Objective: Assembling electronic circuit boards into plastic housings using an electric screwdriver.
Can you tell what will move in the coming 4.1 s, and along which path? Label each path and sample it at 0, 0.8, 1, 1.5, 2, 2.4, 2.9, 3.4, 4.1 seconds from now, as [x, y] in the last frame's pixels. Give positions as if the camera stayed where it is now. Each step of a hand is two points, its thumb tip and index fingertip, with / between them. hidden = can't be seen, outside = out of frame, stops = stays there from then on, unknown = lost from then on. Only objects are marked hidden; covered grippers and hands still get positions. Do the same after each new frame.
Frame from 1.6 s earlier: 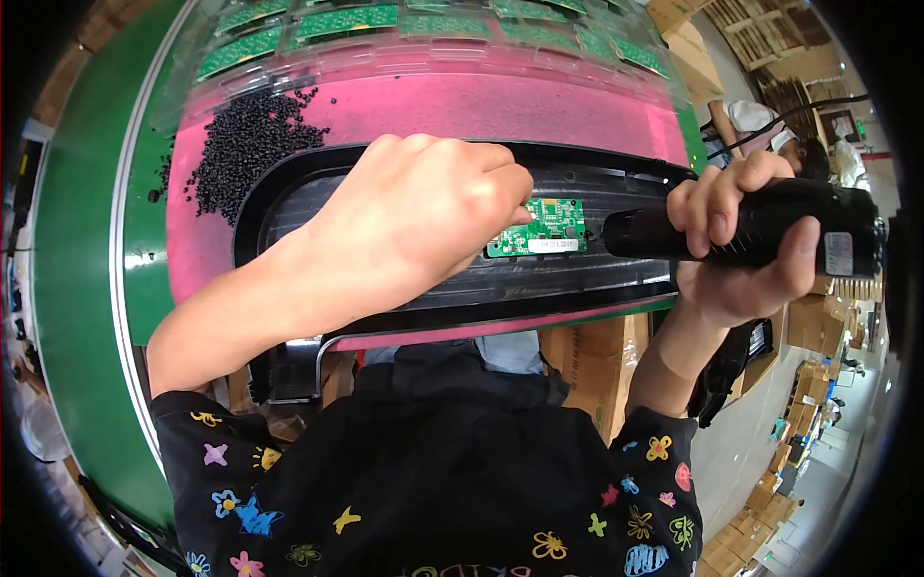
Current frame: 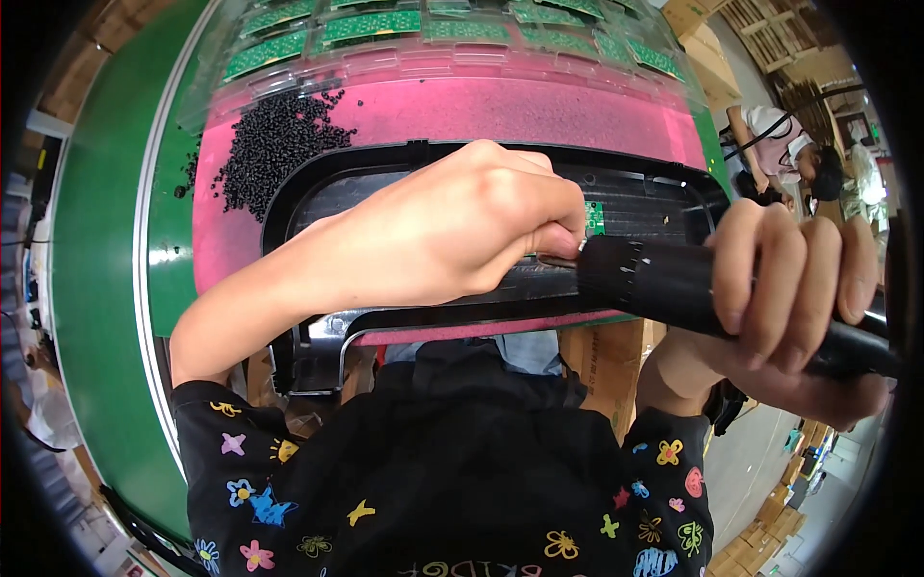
black electric screwdriver: [736, 299] [735, 286] [724, 264] [706, 250] [691, 233] [680, 106] [642, 93] stops
black plastic housing: [491, 245] [491, 245] [491, 245] [491, 245] [491, 245] [491, 245] [520, 226] [654, 228] [527, 231]
left hand: [550, 250]/[559, 241] [550, 234]/[555, 213] [532, 225]/[547, 196] [479, 227]/[510, 203] [484, 230]/[509, 206] [489, 230]/[509, 200] [489, 227]/[510, 188] [459, 185]/[462, 145] [397, 165]/[415, 139]
right hand: [857, 425]/[851, 297] [849, 447]/[859, 308] [835, 399]/[787, 231] [777, 352]/[676, 191] [735, 313]/[628, 175] [729, 89]/[710, 87] unknown

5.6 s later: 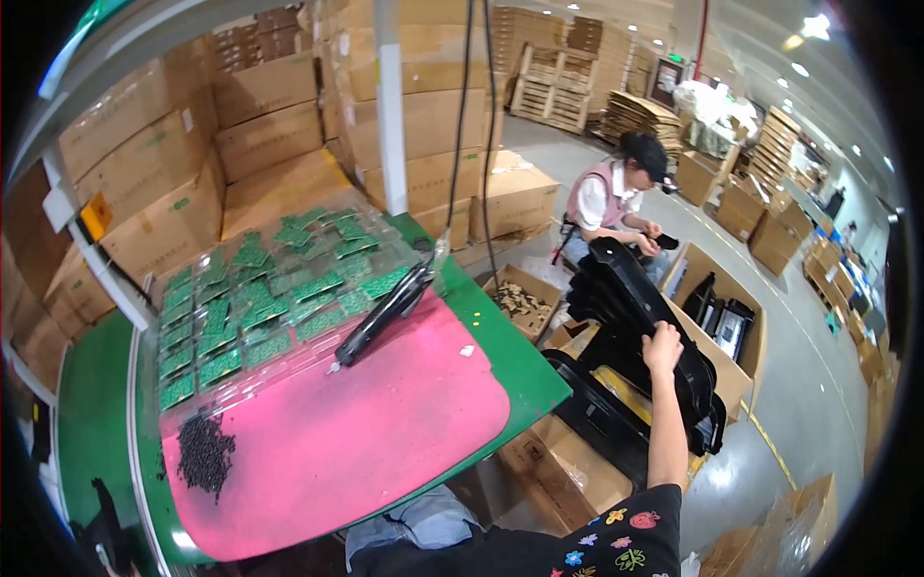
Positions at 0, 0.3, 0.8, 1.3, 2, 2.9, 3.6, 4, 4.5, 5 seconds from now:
black electric screwdriver: [384, 316] [384, 316] [384, 316] [384, 316] [384, 316] [384, 316] [384, 316] [384, 316] [384, 316] [352, 309]
black plastic housing: [657, 332] [652, 332] [487, 334] [367, 449] [363, 462] stops
green circuit board: hidden hidden hidden hidden [271, 335] [351, 414] [364, 438] stops
right hand: [646, 339]/[658, 326] [671, 334]/[676, 329] [580, 391]/[587, 391] [355, 352]/[337, 327] [288, 325]/[283, 319] [401, 422]/[383, 372] [416, 441]/[389, 405] [411, 438]/[387, 405] [445, 347]/[422, 299] [371, 262]/[395, 223]

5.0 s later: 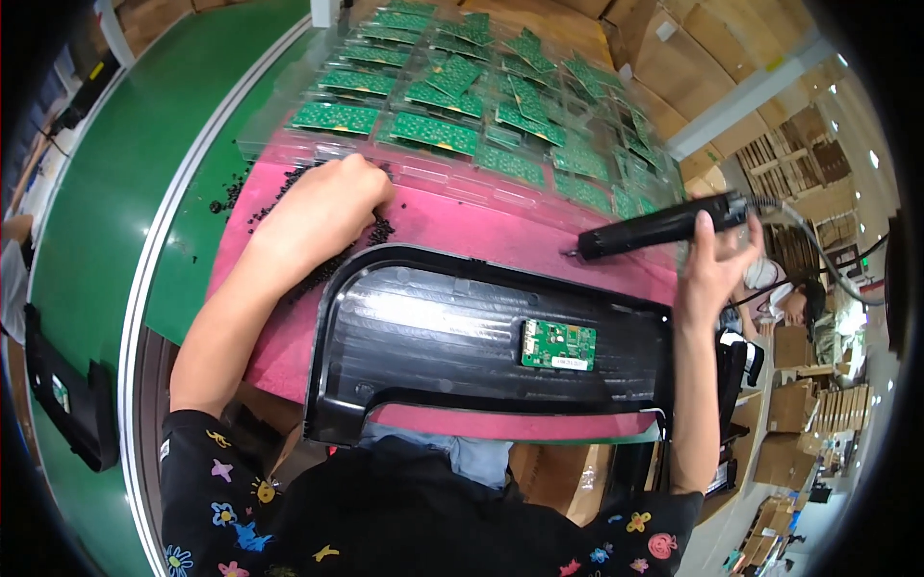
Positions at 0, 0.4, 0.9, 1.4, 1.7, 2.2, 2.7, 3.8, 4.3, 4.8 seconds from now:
black electric screwdriver: [661, 228] [694, 269] [725, 363] [718, 373] [720, 376] [737, 368] [722, 333] [707, 377] [712, 366] [690, 335]
left hand: [361, 221]/[371, 208] [477, 233]/[485, 220] [582, 313]/[582, 312] [549, 354]/[545, 332] [550, 358]/[542, 334] [536, 354]/[530, 336] [488, 355]/[490, 350] [544, 359]/[549, 341] [553, 371]/[567, 350] [544, 286]/[546, 274]
right hand: [707, 211]/[743, 206] [770, 247]/[734, 218] [809, 393]/[790, 339] [785, 454]/[778, 392] [777, 459]/[772, 392] [792, 454]/[785, 377] [744, 348]/[717, 303] [784, 446]/[773, 385] [789, 445]/[779, 378] [747, 387]/[705, 309]

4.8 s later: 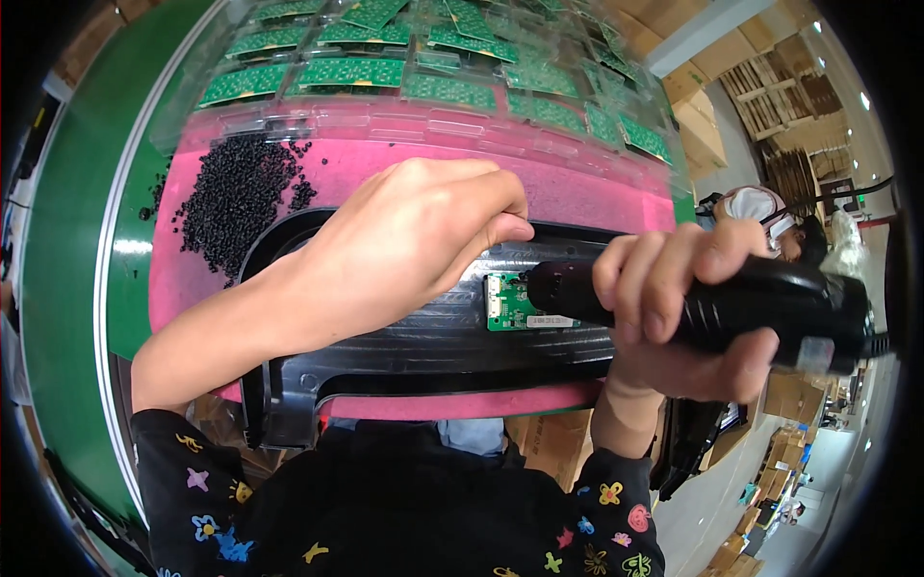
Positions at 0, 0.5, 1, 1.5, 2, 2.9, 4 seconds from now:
black electric screwdriver: [700, 303] [682, 269] [686, 281] [717, 344] [707, 362] [686, 333] [700, 364]
left hand: [496, 231]/[497, 216] [503, 227]/[493, 213] [487, 248]/[488, 235] [507, 270]/[512, 255] [514, 329]/[508, 291] [512, 268]/[468, 259] [493, 345]/[500, 305]
right hand: [779, 376]/[719, 255] [694, 287]/[638, 211] [770, 313]/[691, 218] [822, 418]/[806, 343] [804, 445]/[795, 364] [712, 438]/[659, 303] [796, 452]/[788, 376]

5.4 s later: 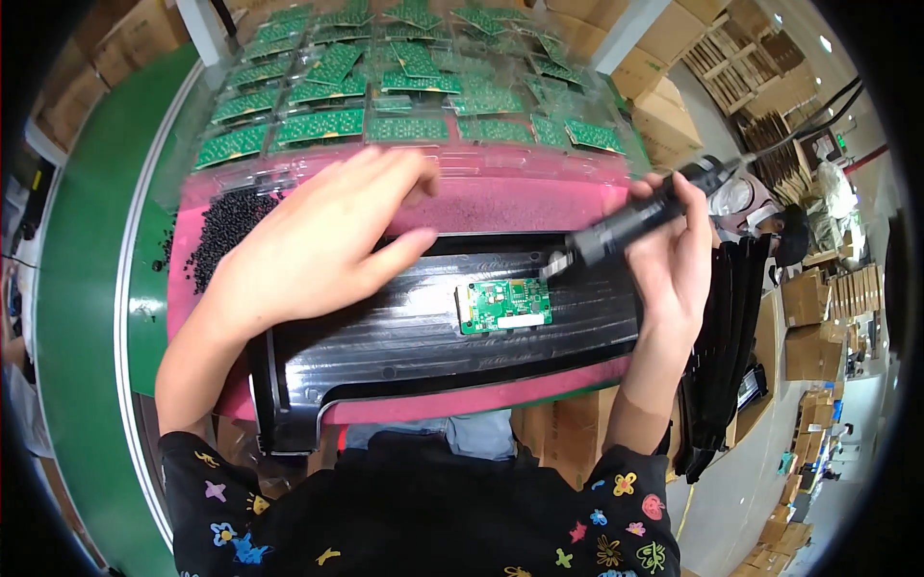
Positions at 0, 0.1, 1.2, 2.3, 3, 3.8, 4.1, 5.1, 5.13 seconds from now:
black electric screwdriver: [638, 219] [626, 191] [600, 186] stops
black plastic housing: [455, 320] [455, 317] [47, 318] [76, 399] stops
black plastic housing: hidden hidden [734, 321] [483, 304] [460, 312] [455, 322] stops
green circuit board: [504, 304] [501, 304] hidden [71, 413] stops
green circuit board: hidden hidden hidden hidden [413, 47] [521, 231] [512, 281] [495, 303] [493, 303]
left hand: [416, 239]/[421, 188] [366, 264]/[372, 220] [38, 386]/[42, 370] [396, 253]/[394, 222] [353, 254]/[348, 237] [437, 267]/[456, 189] [453, 313]/[468, 256] [437, 330]/[454, 284] [437, 331]/[453, 284]
right hand: [687, 173]/[667, 173] [677, 182]/[656, 176] [742, 345]/[750, 351] [508, 216]/[520, 184] [434, 54]/[444, 54] [568, 283]/[576, 193] [555, 313]/[564, 245] [540, 326]/[542, 270] [539, 326]/[542, 271]

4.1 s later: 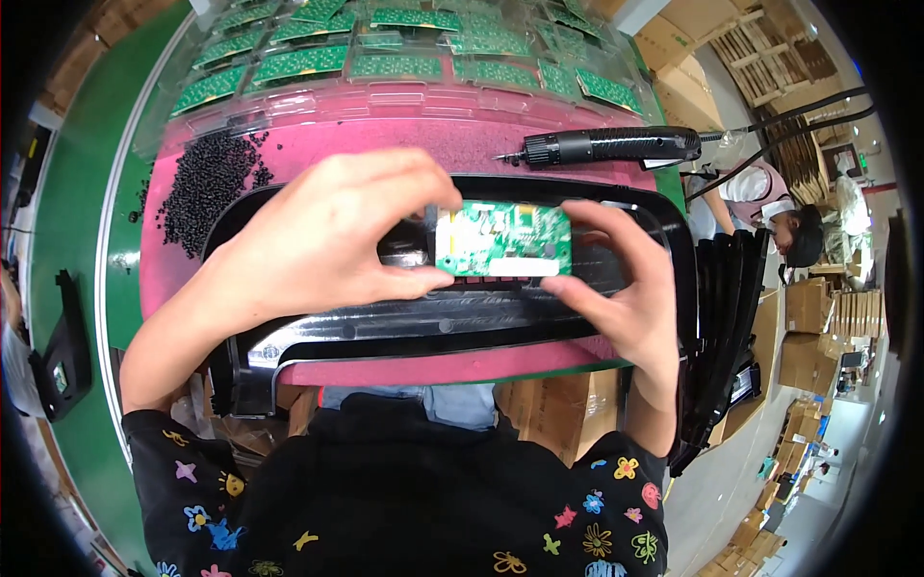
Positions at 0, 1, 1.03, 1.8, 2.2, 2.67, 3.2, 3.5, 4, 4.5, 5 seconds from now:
black electric screwdriver: [609, 147] [609, 147] [609, 147] [609, 147] [601, 103] [679, 165] [692, 256] [674, 295] [662, 289] [681, 182] [659, 170]
green circuit board: [504, 239] [485, 263] [483, 263] [500, 260] stops
left hand: [430, 271]/[450, 204] [415, 288]/[436, 237] [415, 289]/[435, 237] [287, 114]/[284, 97] [280, 129]/[271, 129] [434, 220]/[425, 192] [477, 283]/[469, 245] [467, 304]/[484, 257] [463, 277]/[470, 252] [438, 264]/[445, 245] [421, 303]/[423, 283]
right hand: [550, 282]/[569, 205] [533, 294]/[542, 232] [533, 294]/[541, 232] [683, 187]/[711, 137] [672, 76]/[704, 69] [831, 179]/[777, 100] [832, 388]/[826, 269] [772, 469]/[800, 343] [772, 466]/[793, 329] [781, 224]/[690, 138] [730, 194]/[644, 130]

